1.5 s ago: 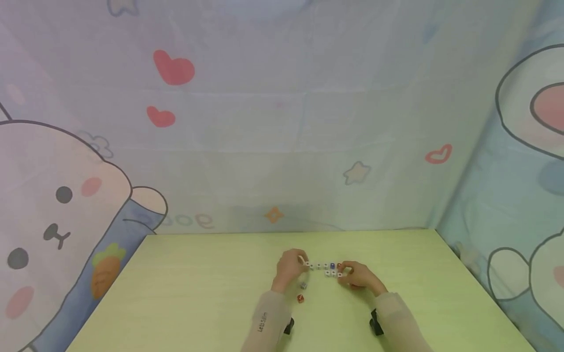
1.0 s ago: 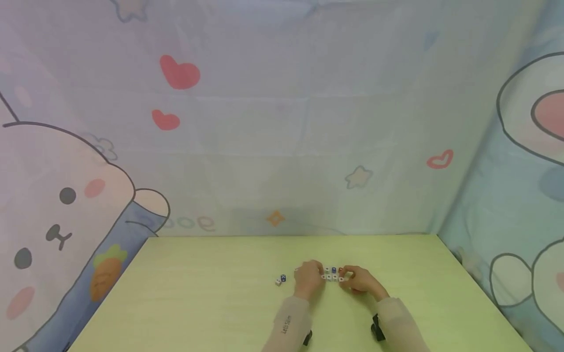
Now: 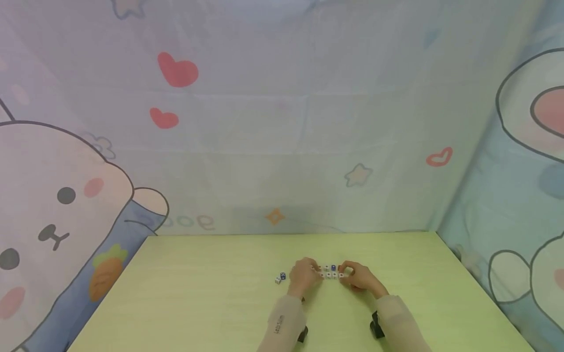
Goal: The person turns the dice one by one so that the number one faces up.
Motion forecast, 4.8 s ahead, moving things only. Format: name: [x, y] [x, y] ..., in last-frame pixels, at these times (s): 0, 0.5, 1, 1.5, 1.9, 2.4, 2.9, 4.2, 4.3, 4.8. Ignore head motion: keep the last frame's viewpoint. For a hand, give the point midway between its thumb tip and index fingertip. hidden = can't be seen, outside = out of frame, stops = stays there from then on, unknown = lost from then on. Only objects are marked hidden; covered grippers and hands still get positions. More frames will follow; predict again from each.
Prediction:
blue die: [283, 276] [283, 276] [283, 277] [283, 276] [283, 275] [288, 267] [312, 272] [316, 277] stops
left hand: [315, 266] [283, 258] [282, 268] [282, 266] [282, 269] [287, 263] [309, 268] [277, 270] stops

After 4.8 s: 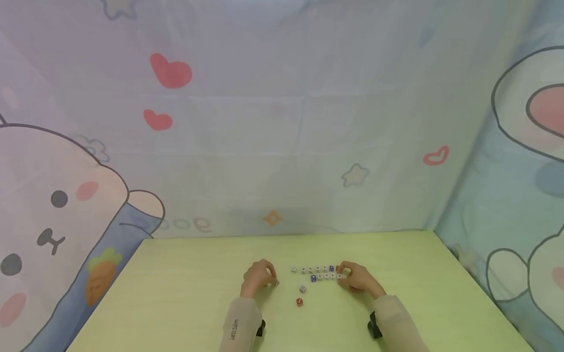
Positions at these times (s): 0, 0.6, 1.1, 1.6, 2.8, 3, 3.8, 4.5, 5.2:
white die: [276, 283] [276, 281] [293, 272] [305, 278] stops
left hand: [275, 273] [276, 278] [292, 268] [302, 274] [297, 283] [296, 284] [301, 281] [293, 278] [290, 275]

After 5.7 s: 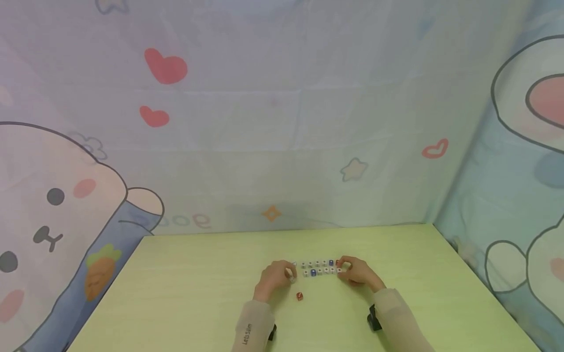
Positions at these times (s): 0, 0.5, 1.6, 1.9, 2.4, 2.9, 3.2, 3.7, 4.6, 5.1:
left hand: [289, 274] [286, 273] [289, 272] [289, 272] [289, 273] [289, 273] [288, 274] [289, 269] [289, 256] [293, 256]

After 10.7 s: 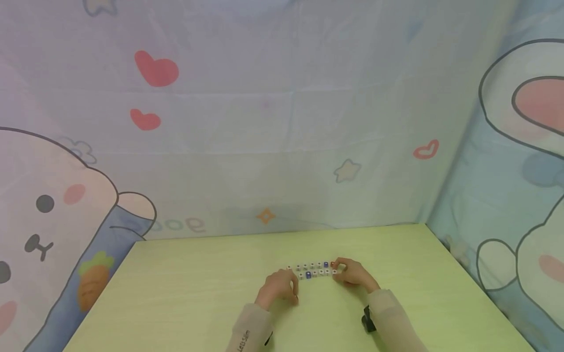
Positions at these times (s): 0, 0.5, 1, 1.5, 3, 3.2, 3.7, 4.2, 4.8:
red die: [294, 298] [293, 295] [293, 294] [293, 293] [290, 290] [290, 291] [290, 290] [273, 273] [279, 267]
left hand: [293, 291] [292, 288] [291, 285] [289, 287] [288, 285] [287, 285] [287, 285] [273, 270] [279, 263]

